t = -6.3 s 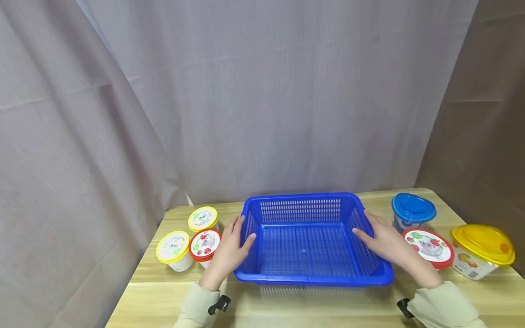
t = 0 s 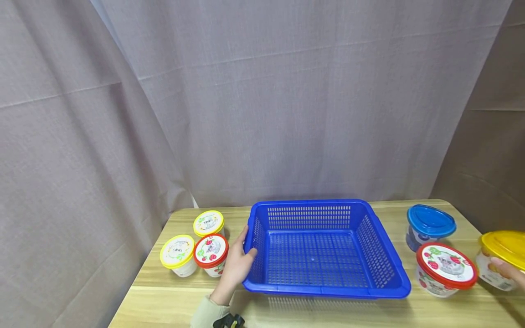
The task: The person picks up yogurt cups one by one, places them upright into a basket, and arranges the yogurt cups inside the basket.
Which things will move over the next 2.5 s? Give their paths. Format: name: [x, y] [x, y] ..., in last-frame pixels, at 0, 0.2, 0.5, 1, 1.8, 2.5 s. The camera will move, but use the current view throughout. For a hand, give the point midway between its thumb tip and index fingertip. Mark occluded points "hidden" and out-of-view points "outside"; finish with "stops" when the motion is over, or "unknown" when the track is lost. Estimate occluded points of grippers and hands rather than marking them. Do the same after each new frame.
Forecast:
yogurt cup with triangular yellow lid: hidden hidden hidden [463, 201] [398, 173] [341, 175]

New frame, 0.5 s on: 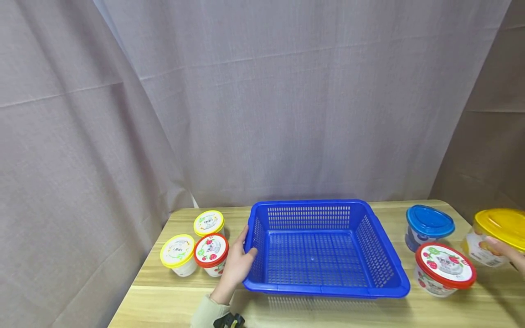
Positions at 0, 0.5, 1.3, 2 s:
yogurt cup with triangular yellow lid: hidden [461, 201] [397, 174] [340, 175]

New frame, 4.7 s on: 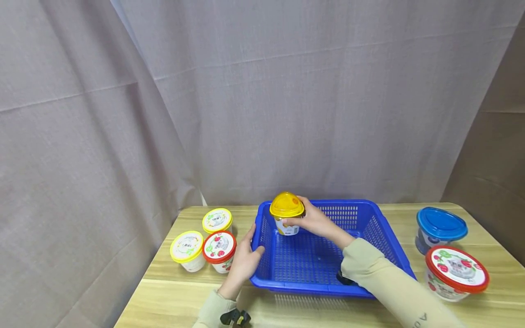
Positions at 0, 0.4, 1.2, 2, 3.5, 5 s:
yogurt cup with triangular yellow lid: [287, 213] [284, 217] [282, 222] stops
right hand: [298, 207] [295, 211] [292, 216] [292, 220] [302, 207] [345, 187]

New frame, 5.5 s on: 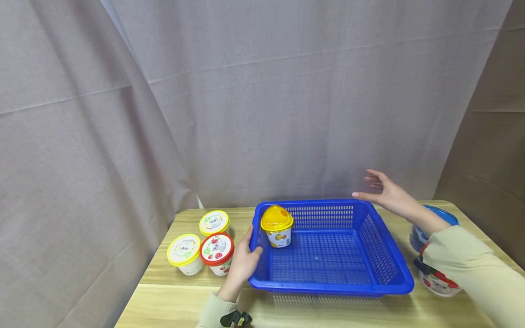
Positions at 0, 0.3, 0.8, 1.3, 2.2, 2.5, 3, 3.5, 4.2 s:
right hand: [369, 182] [388, 181] [421, 184] [439, 194] [450, 209] [448, 213] [449, 216] [449, 219] [451, 220]

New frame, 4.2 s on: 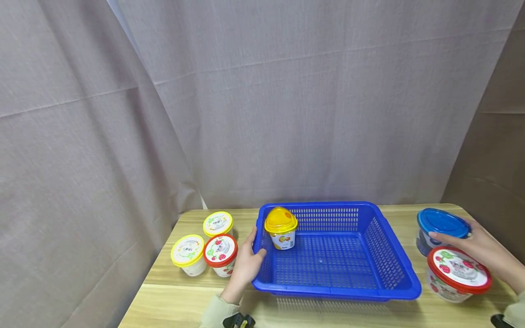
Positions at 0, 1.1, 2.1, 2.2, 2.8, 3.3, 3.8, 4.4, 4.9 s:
yogurt cup with triangular blue lid: [441, 231] [443, 218] [414, 198] [408, 196] [371, 196] [352, 205] [333, 218] [312, 229] [302, 239]
right hand: [459, 223] [464, 210] [436, 192] [430, 190] [389, 190] [368, 198] [347, 209] [324, 219] [313, 229]

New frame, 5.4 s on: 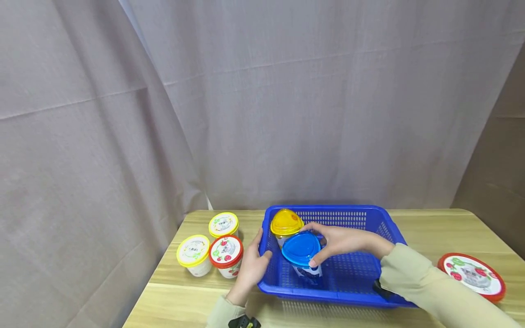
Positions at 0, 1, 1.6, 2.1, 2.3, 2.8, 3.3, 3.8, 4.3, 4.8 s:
yogurt cup with triangular blue lid: [302, 254] [294, 256] stops
right hand: [313, 244] [306, 245] [304, 246] [304, 245] [305, 246] [324, 234] [353, 233] [384, 230] [402, 234] [422, 239]

